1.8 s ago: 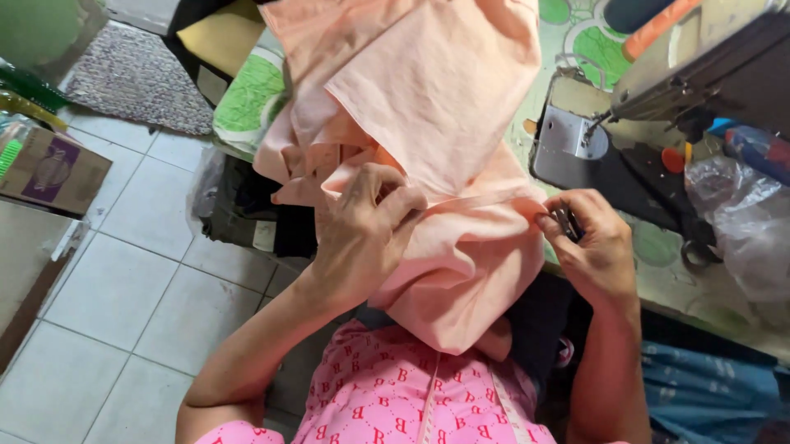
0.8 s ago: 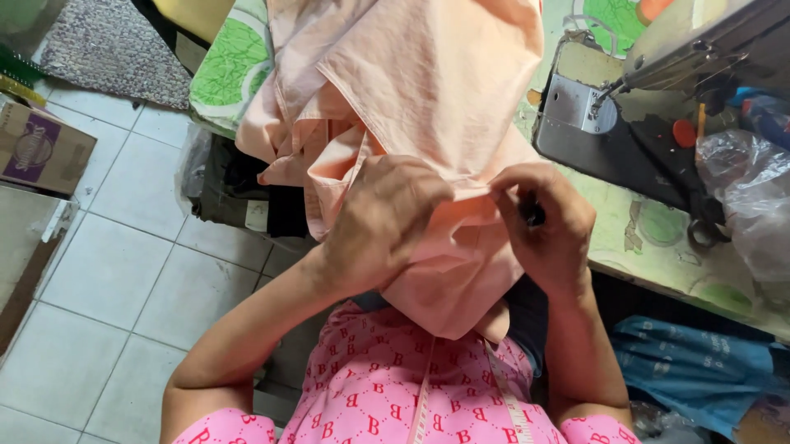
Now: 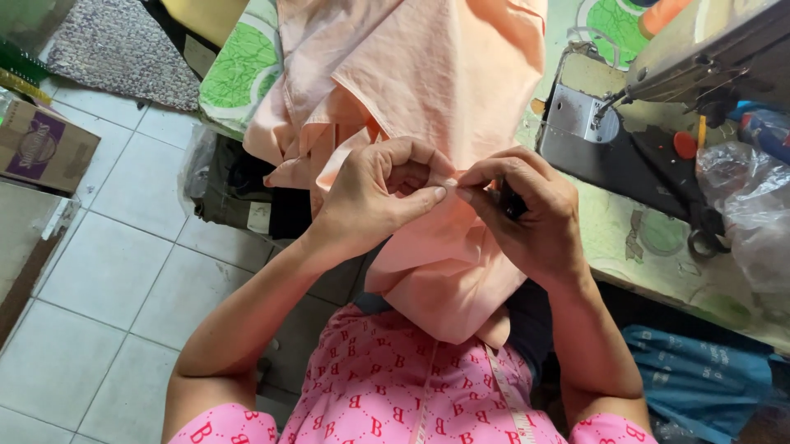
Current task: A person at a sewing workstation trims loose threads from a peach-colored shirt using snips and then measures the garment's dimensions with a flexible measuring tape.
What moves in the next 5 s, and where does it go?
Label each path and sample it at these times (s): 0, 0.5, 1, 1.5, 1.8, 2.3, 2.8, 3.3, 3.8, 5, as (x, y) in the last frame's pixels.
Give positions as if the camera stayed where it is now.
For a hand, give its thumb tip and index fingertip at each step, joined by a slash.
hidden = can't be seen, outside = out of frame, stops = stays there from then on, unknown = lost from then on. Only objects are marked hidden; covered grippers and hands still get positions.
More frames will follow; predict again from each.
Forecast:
peach-colored shirt: (417, 130) (420, 128) (429, 124) (427, 129) (428, 131) (424, 136) (422, 139) stops
black and blue thread snips: (510, 201) (504, 193) (524, 209) (536, 213) (521, 214) (525, 206) (491, 219) (489, 221) (512, 227) (532, 222)
left hand: (444, 195)/(454, 172) (447, 191)/(458, 169) (456, 191)/(458, 166) (453, 188)/(455, 167) (453, 192)/(454, 170) (454, 200)/(456, 180) (460, 204)/(458, 183) (465, 206)/(463, 186) (462, 211)/(464, 191) (459, 209)/(468, 190)
right hand: (458, 183)/(462, 179) (467, 185)/(466, 183) (472, 195)/(483, 185) (495, 193)/(493, 188) (473, 197)/(477, 190) (492, 200)/(506, 180) (464, 210)/(469, 197) (464, 208)/(472, 197) (471, 201)/(478, 200) (502, 199)/(501, 200)

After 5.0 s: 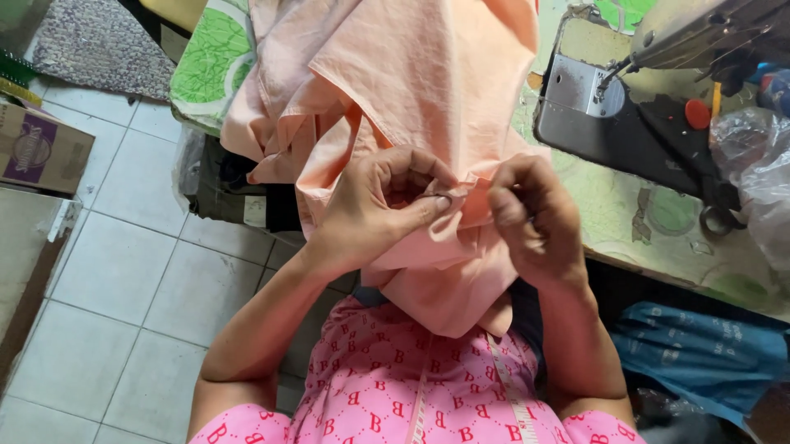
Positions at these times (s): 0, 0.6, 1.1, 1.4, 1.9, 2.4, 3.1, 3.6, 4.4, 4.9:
peach-colored shirt: (407, 133) (409, 133) (407, 135) (406, 138) (407, 140) (407, 142) (409, 145) (409, 148) (410, 142) (400, 159)
black and blue thread snips: (528, 212) (507, 213) (513, 219) (553, 200) (486, 220) (483, 220) (494, 219) (518, 233) (545, 217) (512, 246)
left hand: (448, 203)/(456, 181) (454, 203)/(461, 181) (455, 200)/(461, 179) (439, 192)/(452, 183) (455, 201)/(452, 180) (456, 205)/(451, 185) (465, 206)/(460, 186) (455, 215)/(451, 196) (440, 208)/(430, 189) (437, 245)/(442, 243)
right hand: (495, 188)/(494, 189) (471, 190)/(469, 192) (467, 191)/(469, 192) (511, 183)/(514, 175) (462, 211)/(462, 199) (461, 210)/(459, 199) (469, 215)/(466, 218) (458, 217)/(480, 198) (521, 181)/(527, 193) (498, 198)/(481, 208)

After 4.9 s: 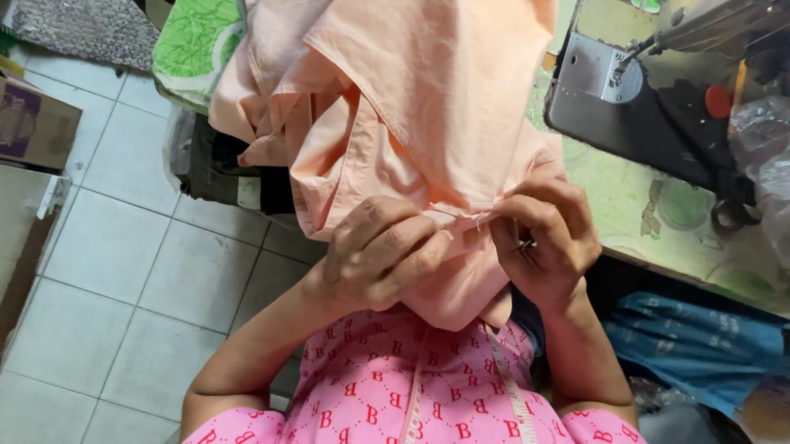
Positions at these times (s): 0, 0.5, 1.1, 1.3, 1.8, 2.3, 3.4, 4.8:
black and blue thread snips: (526, 243) (527, 249) (526, 268) (502, 287) (515, 251) (506, 238) (510, 248) (528, 211)
left hand: (446, 243)/(451, 239) (443, 209)/(449, 190) (460, 200)/(456, 191) (458, 209)/(455, 206) (453, 218)/(460, 218) (448, 215)/(451, 210) (433, 247)/(453, 230) (448, 204)/(440, 188)
right hand: (512, 191)/(494, 202) (507, 204)/(503, 210) (497, 223)/(497, 219) (476, 237)/(472, 230) (480, 212)/(484, 206) (480, 197)/(473, 197) (492, 209)/(492, 213) (485, 196)/(484, 196)

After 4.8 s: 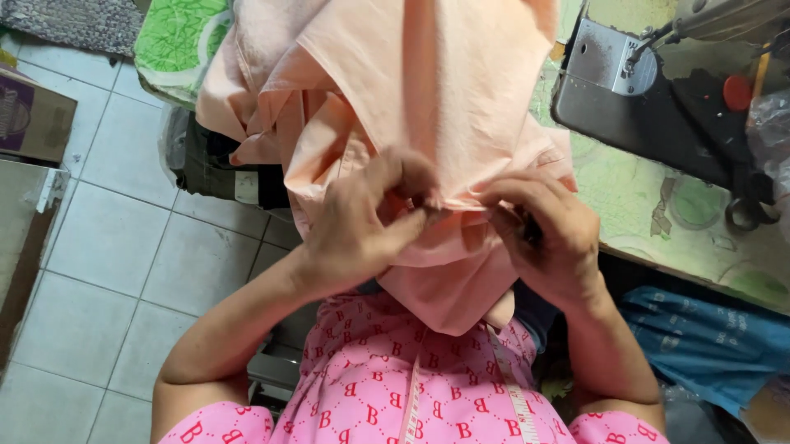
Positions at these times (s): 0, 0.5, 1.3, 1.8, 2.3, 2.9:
peach-colored shirt: (405, 136) (430, 129) (421, 128) (420, 131) (418, 141) (410, 164)
black and blue thread snips: (530, 227) (543, 188) (565, 195) (576, 199) (621, 206) (681, 217)
left hand: (444, 211)/(436, 195) (442, 193)/(427, 160) (428, 184)/(435, 176) (428, 190)/(434, 186) (438, 211)/(430, 199) (432, 270)/(452, 254)
right hand: (485, 202)/(483, 202) (495, 184)/(491, 186) (502, 191)/(506, 185) (511, 184)/(519, 184) (658, 175)/(663, 140) (516, 366)/(498, 344)

